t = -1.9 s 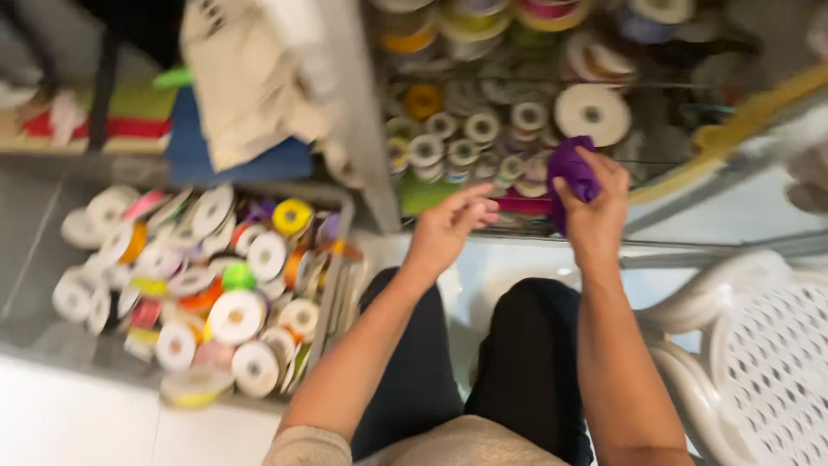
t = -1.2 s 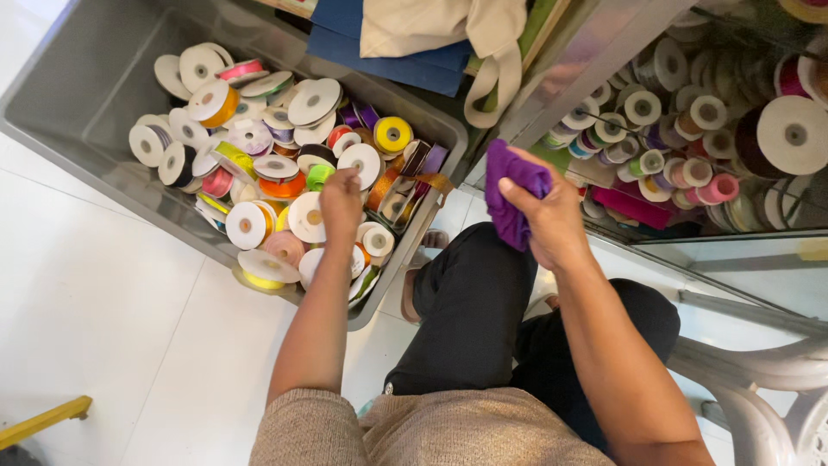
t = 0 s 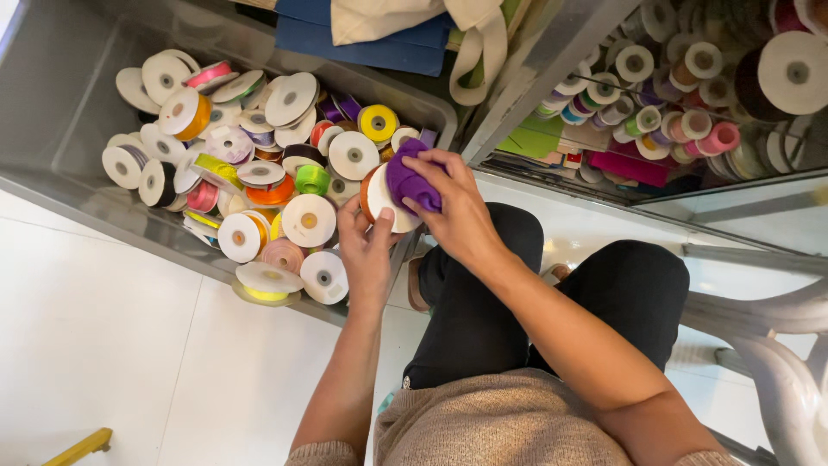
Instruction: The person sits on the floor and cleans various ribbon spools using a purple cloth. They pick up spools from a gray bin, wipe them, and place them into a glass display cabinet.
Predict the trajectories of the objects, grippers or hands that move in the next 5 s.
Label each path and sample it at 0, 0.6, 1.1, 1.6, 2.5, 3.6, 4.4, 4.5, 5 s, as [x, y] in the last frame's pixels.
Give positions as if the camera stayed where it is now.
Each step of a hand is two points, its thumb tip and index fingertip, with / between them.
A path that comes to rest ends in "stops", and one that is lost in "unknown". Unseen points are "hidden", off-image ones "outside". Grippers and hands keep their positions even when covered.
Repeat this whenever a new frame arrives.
purple cloth: [413, 179] [418, 198] [405, 202] [430, 188] [429, 180] [379, 195] [660, 151] [721, 151] outside
orange ribbon spool: [388, 198] [369, 195] [377, 192] [384, 200] [385, 200] [366, 190] [595, 158] [649, 149] outside
left hand: [384, 210]/[363, 193] [347, 214]/[327, 190] [349, 214]/[333, 187] [361, 221]/[342, 191] [358, 219]/[341, 190] [337, 210]/[325, 181] [566, 176]/[542, 134] [622, 164]/[595, 118] [821, 94]/[768, 59]
right hand: [406, 202]/[404, 160] [430, 228]/[406, 190] [417, 236]/[388, 197] [434, 222]/[414, 178] [439, 215]/[414, 172] [403, 232]/[366, 196] [636, 192]/[661, 134] [685, 177]/[727, 126] outside

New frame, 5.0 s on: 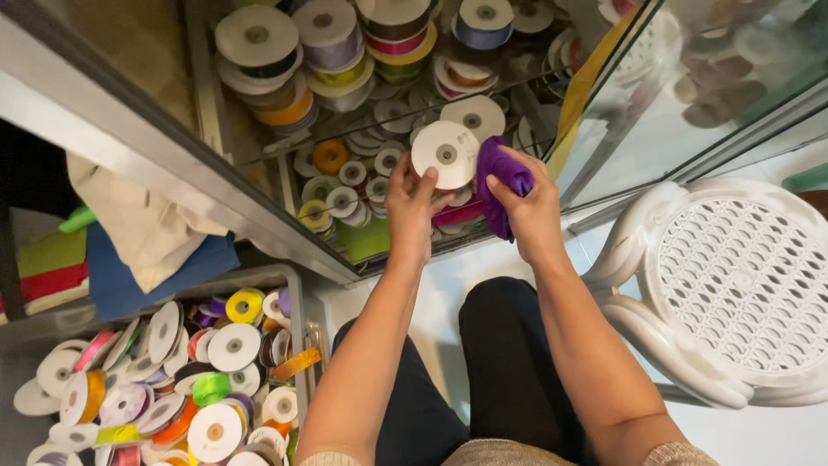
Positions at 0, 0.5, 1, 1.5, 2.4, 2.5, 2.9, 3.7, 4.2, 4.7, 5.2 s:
purple cloth: [501, 184] [507, 172] [499, 170] [477, 195] [153, 395] [132, 392] [91, 393] [94, 383] [87, 368] [97, 365] [93, 391]
orange ribbon spool: [445, 154] [465, 127] [476, 123] [492, 112] stops
golden yellow ribbon spool: [81, 397] [81, 397] [81, 397] [81, 397] [81, 397] [81, 397] [80, 401] [54, 412] [95, 398] [100, 391] [89, 456]
pink ribbon spool: [93, 351] [93, 351] [93, 351] [93, 351] [93, 351] [93, 351] [93, 351] [93, 351] [99, 352] [111, 353] [123, 378]
left hand: [430, 167]/[404, 154] [457, 132]/[434, 131] [462, 125]/[448, 119] [467, 177]/[458, 147] [42, 427]/[27, 444] [57, 425]/[52, 445] [71, 405]/[71, 443] [15, 409]/[35, 395] [51, 383]/[46, 372] [58, 381]/[63, 367] [46, 430]/[58, 417]
right hand: [489, 178]/[503, 148] [498, 154]/[510, 140] [502, 142]/[506, 143] [478, 179]/[475, 163] [129, 386]/[142, 374] [106, 387]/[121, 373] [67, 389]/[81, 379] [69, 382]/[67, 364] [62, 368]/[65, 349] [71, 369]/[77, 346] [62, 394]/[71, 367]

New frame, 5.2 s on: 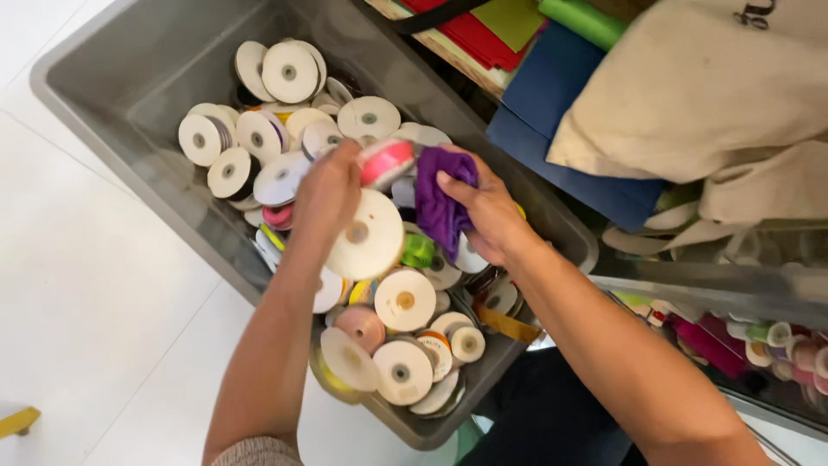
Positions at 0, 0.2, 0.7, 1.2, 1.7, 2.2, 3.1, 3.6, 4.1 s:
purple cloth: [444, 197] [492, 266] [566, 361] [597, 383] [740, 420] outside outside outside outside
golden yellow ribbon spool: [361, 233] [408, 316] [471, 366] [524, 374] [657, 412] outside outside outside outside
pink ribbon spool: [384, 163] [419, 225] [460, 278] stops
left hand: [352, 168]/[361, 163] [397, 251]/[404, 242] [447, 296]/[444, 288] [488, 333]/[488, 327] [649, 431]/[599, 353] outside outside outside outside
right hand: [433, 175]/[441, 146] [480, 254]/[484, 213] [563, 352]/[570, 310] [590, 371]/[597, 327] [705, 436]/[735, 409] outside outside outside outside

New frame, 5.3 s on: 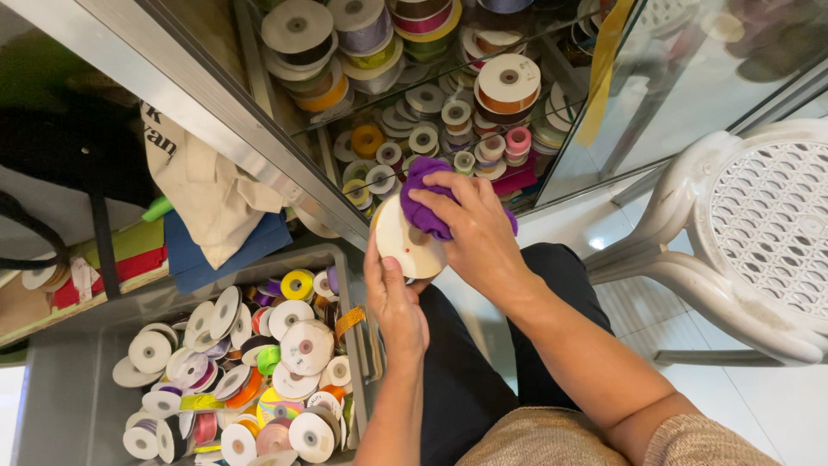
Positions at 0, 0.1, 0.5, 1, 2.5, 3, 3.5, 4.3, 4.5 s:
purple cloth: [430, 197] [422, 200] [396, 242] [435, 220] [443, 198] [426, 210] [530, 154] [545, 122] [534, 122]
golden yellow ribbon spool: [410, 236] [413, 237] [395, 233] [395, 234] [408, 229] [412, 223] [462, 150] [506, 82] [505, 80]
left hand: [381, 260]/[372, 228] [388, 261]/[381, 230] [360, 262]/[352, 233] [360, 263]/[350, 233] [376, 258]/[366, 230] [393, 244]/[383, 219] [442, 156]/[430, 138] [502, 70]/[477, 70] [498, 74]/[474, 76]
right hand: [438, 224]/[411, 195] [431, 231]/[405, 200] [417, 271]/[381, 248] [449, 246]/[420, 225] [457, 225]/[432, 204] [446, 242]/[413, 217] [518, 166]/[524, 128] [548, 100]/[562, 86] [540, 96]/[549, 87]

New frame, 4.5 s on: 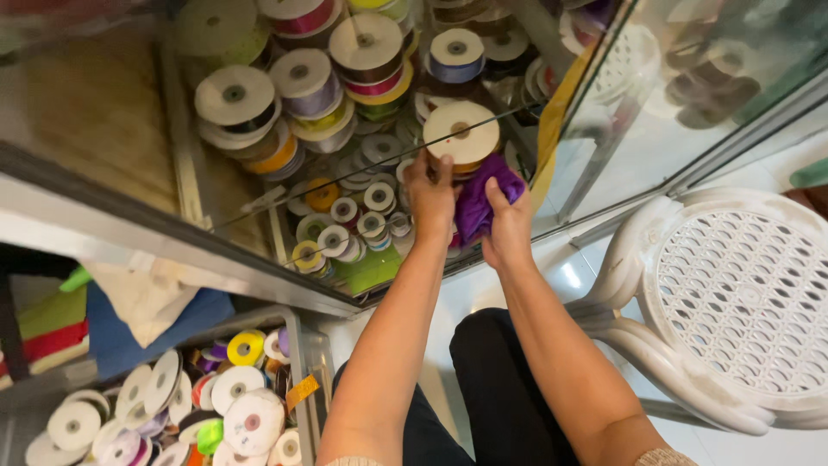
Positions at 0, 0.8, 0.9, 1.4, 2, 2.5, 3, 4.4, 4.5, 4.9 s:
purple cloth: [484, 198] [394, 273] [353, 307] [237, 436] [233, 455] outside outside outside outside outside
golden yellow ribbon spool: [461, 136] [483, 113] stops
pink ribbon spool: [254, 421] [254, 421] [254, 421] [254, 421] [226, 448] outside outside outside outside outside
left hand: [446, 152]/[423, 147] [330, 333]/[309, 309] [282, 366]/[264, 348] [227, 432]/[208, 436] [222, 455]/outside outside outside outside outside outside
right hand: [488, 173]/[497, 163] [399, 251]/[406, 244] [349, 284]/[355, 276] [221, 433]/[225, 403] [208, 459]/[212, 423] outside outside outside outside outside

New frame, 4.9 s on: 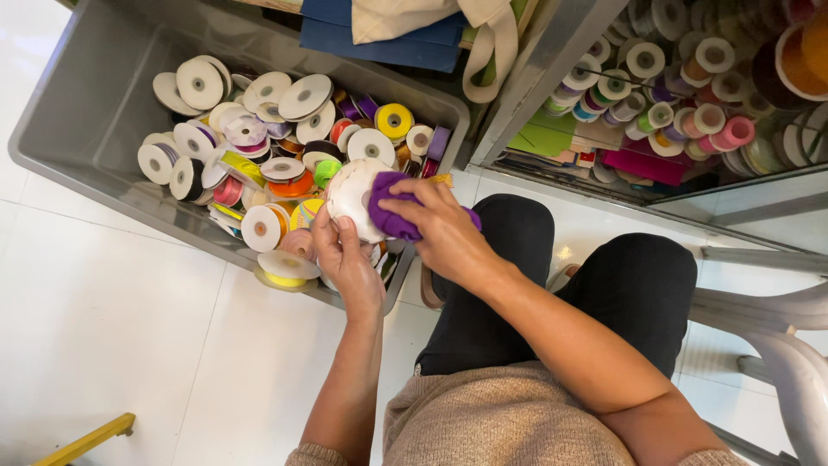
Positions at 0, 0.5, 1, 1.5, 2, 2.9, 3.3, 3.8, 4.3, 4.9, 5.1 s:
purple cloth: [396, 206] [398, 178] [399, 211] [417, 166] [422, 198] [563, 140] [558, 162] [702, 167] outside outside outside
pink ribbon spool: [361, 201] [382, 204] [362, 195] [387, 200] [395, 192] [489, 155] [542, 148] [625, 147] [825, 97] outside outside
left hand: [339, 221]/[327, 202] [360, 219]/[352, 200] [338, 217]/[324, 199] [362, 218]/[354, 199] [368, 210]/[361, 191] [452, 175]/[444, 151] [502, 168]/[500, 142] [588, 160]/[585, 136] [782, 95]/[778, 71] outside outside
right hand: [420, 235]/[383, 204] [419, 213]/[386, 174] [430, 237]/[385, 213] [430, 201]/[402, 162] [445, 235]/[412, 200] [565, 181]/[555, 128] [558, 207]/[545, 161] [678, 207]/[696, 159] outside outside outside

